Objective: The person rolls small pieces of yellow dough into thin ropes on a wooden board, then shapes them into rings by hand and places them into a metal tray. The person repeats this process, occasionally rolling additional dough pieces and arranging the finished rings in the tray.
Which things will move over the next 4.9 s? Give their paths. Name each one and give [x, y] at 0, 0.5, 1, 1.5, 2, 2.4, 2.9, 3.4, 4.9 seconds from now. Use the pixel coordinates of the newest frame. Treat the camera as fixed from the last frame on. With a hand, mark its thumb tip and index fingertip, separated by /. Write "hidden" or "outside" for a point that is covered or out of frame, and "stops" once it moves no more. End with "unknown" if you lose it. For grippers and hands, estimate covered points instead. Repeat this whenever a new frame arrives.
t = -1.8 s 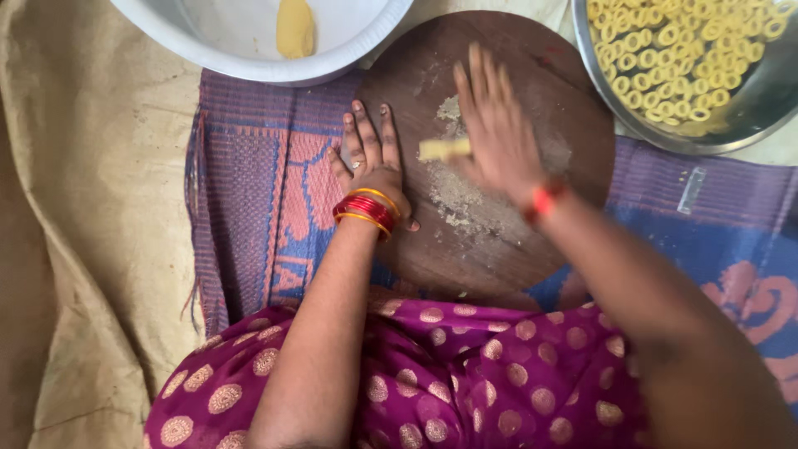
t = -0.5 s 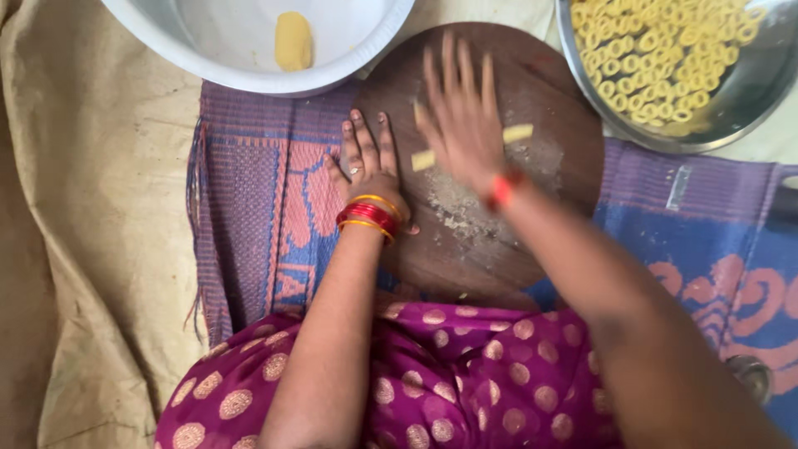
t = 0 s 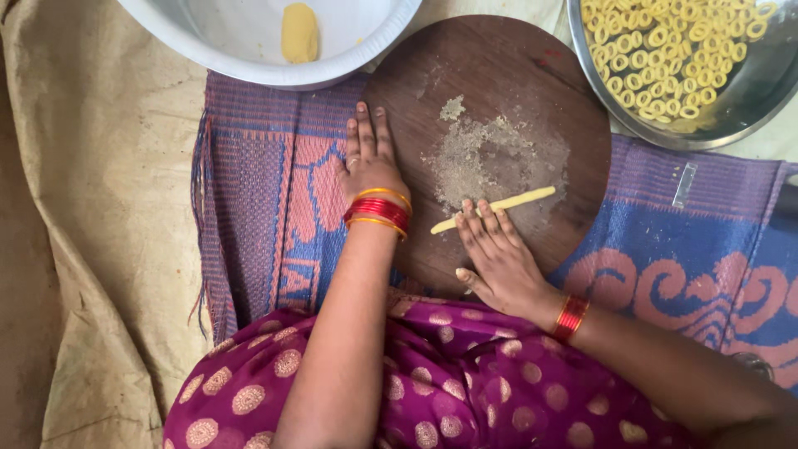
long thin yellow dough rope: [494, 208] [482, 145] [465, 183] [475, 212] [487, 212] [479, 205] [500, 191] [481, 190] [472, 208]
short yellow dough rope: hidden hidden hidden hidden [511, 216] [539, 195] [549, 119] [541, 97] [541, 97]
left hand: [398, 191]/[380, 106] [371, 108]/[348, 99] [383, 166]/[372, 106] [373, 159]/[370, 107] [482, 215]/[486, 201] [476, 208]/[478, 203] [477, 178]/[490, 171] [449, 193]/[450, 187] [424, 195]/[423, 181]
right hand: [451, 254]/[456, 197] [404, 141]/[413, 88] [459, 160]/[453, 114] [493, 212]/[490, 165] [497, 224]/[505, 212] [530, 198]/[526, 187] [569, 164]/[544, 145] [537, 184]/[531, 162] [488, 219]/[493, 182]

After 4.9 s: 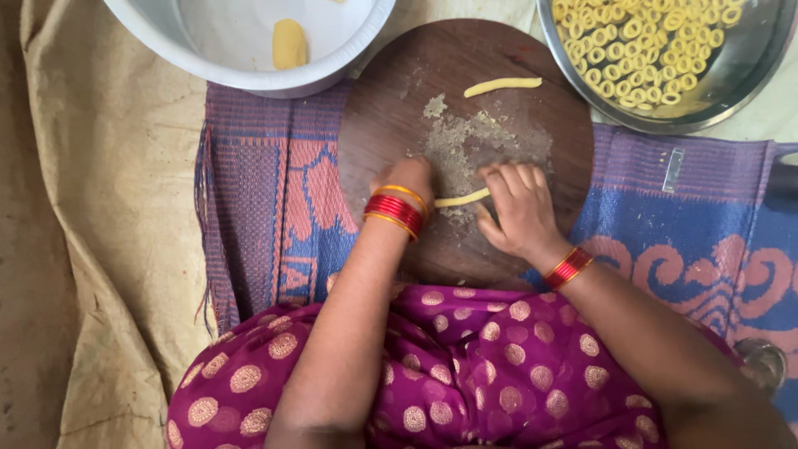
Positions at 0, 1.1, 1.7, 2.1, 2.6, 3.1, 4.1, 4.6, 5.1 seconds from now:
long thin yellow dough rope: [464, 198] [448, 156] [487, 178] [483, 206] [460, 181] [449, 159] [470, 214] [454, 172] [459, 148]
left hand: [419, 189]/[418, 176] [388, 185]/[364, 98] [364, 150]/[347, 133] [373, 150]/[349, 135] [355, 145]/[352, 140] [355, 146]/[357, 142] [356, 147]/[352, 142] stops
right hand: [479, 207]/[483, 172] [427, 118]/[444, 58] [417, 178]/[413, 132] [421, 233]/[415, 184] [374, 176]/[377, 123] [357, 146]/[355, 93] [442, 230]/[452, 172] [441, 138]/[472, 75] [461, 100]/[483, 45]

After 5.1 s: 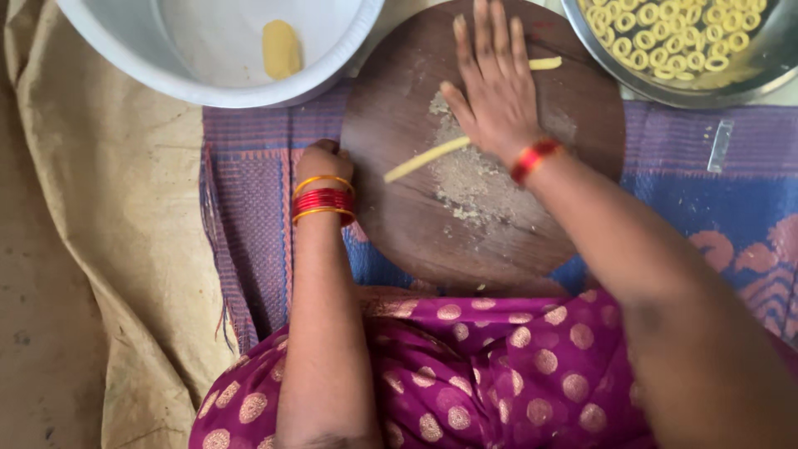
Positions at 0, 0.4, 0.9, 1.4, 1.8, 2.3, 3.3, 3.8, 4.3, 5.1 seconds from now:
long thin yellow dough rope: [451, 146] [482, 224] [479, 205] [484, 209] [484, 209] [487, 208] [505, 184] [498, 173] [487, 204] [490, 189]
short yellow dough rope: [534, 64] [534, 64] [534, 64] [510, 53] stops
right hand: [449, 96]/[470, 33] [501, 225]/[506, 170] [504, 179]/[522, 120] [506, 56]/[506, 50] [532, 125]/[514, 109] [543, 198]/[537, 177] [567, 195]/[556, 181] [434, 161]/[451, 100] [396, 215]/[405, 150] [447, 167]/[461, 114]

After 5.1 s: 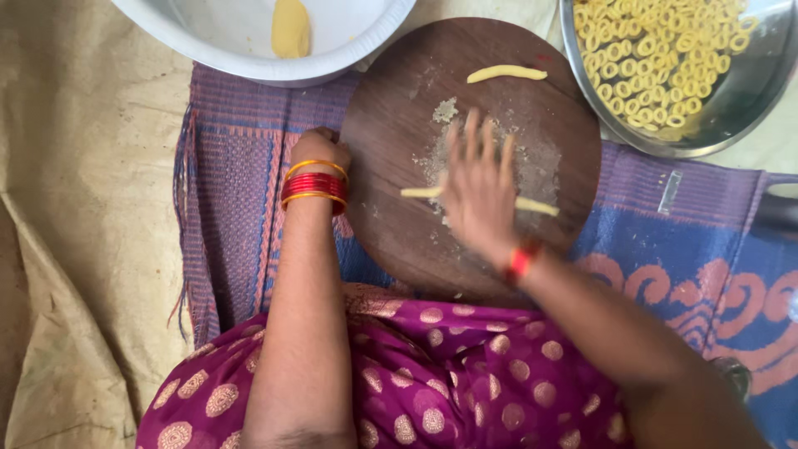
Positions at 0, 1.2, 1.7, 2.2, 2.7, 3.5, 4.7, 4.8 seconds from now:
long thin yellow dough rope: [480, 197] [486, 196] [477, 222] [488, 182] [491, 156] [501, 221] [504, 223] [502, 237]
right hand: [443, 169]/[463, 120] [428, 184]/[431, 132] [457, 240]/[450, 206] [485, 160]/[510, 104] [516, 115]/[544, 64] [530, 218]/[546, 168] [548, 220]/[562, 168] [554, 243]/[570, 184]

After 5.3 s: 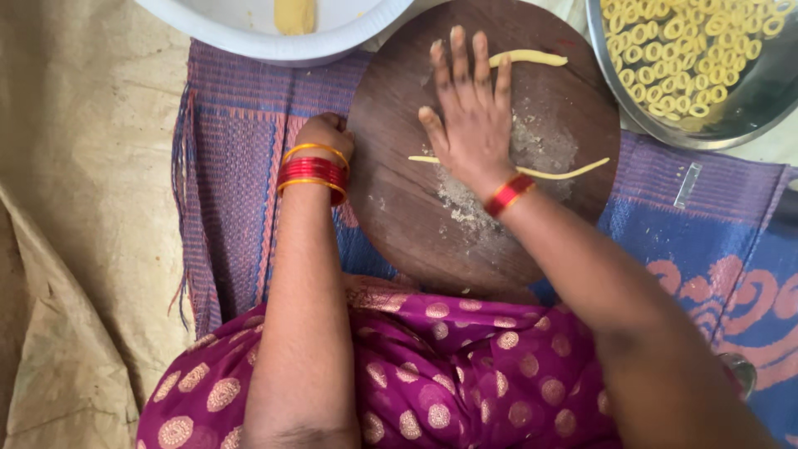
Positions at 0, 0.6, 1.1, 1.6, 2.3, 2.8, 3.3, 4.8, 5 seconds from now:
long thin yellow dough rope: [511, 170] [507, 163] [499, 182] [487, 220] [485, 218] [485, 219] [485, 205] [491, 207] [498, 134]
right hand: [418, 121]/[440, 62] [393, 112]/[421, 46] [383, 123]/[398, 69] [408, 249]/[408, 194] [423, 220]/[426, 167] [404, 237]/[415, 174] [401, 210]/[408, 149] [496, 191]/[502, 140] [508, 98]/[544, 41]

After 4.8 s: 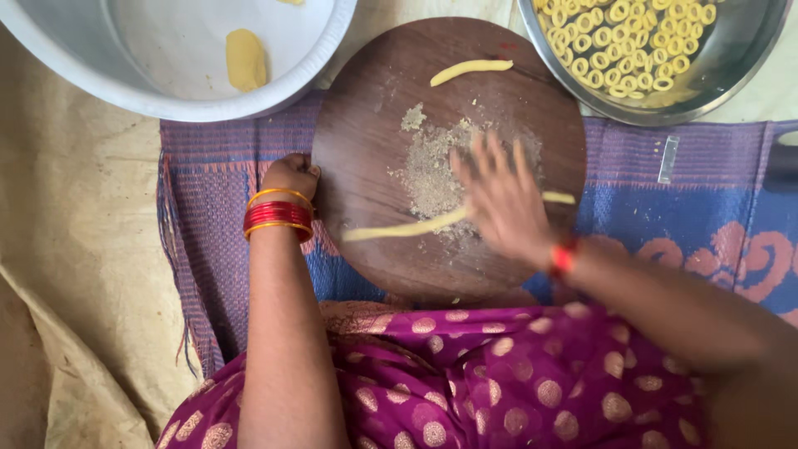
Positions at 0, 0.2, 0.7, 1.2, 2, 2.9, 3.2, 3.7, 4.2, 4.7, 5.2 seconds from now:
long thin yellow dough rope: [459, 216] [450, 146] [462, 168] [469, 242] [455, 234] [452, 178] [459, 222] [480, 227] stops
left hand: [317, 164]/[312, 165] [313, 163]/[311, 164] [317, 165]/[312, 165] [317, 164]/[311, 164] [324, 168]/[317, 165] [319, 169]/[318, 163] [323, 166]/[318, 162] [386, 156]/[373, 161] [681, 239]/[645, 206] [654, 240]/[657, 222] [687, 279]/[679, 258]
right hand: [463, 199]/[461, 149] [456, 109]/[479, 50] [481, 125]/[493, 68] [478, 258]/[478, 196] [364, 252]/[363, 193] [322, 150]/[345, 88] [352, 224]/[354, 161] [622, 165]/[525, 136] outside/[677, 90] [782, 189]/[624, 125] [789, 176]/[662, 88]

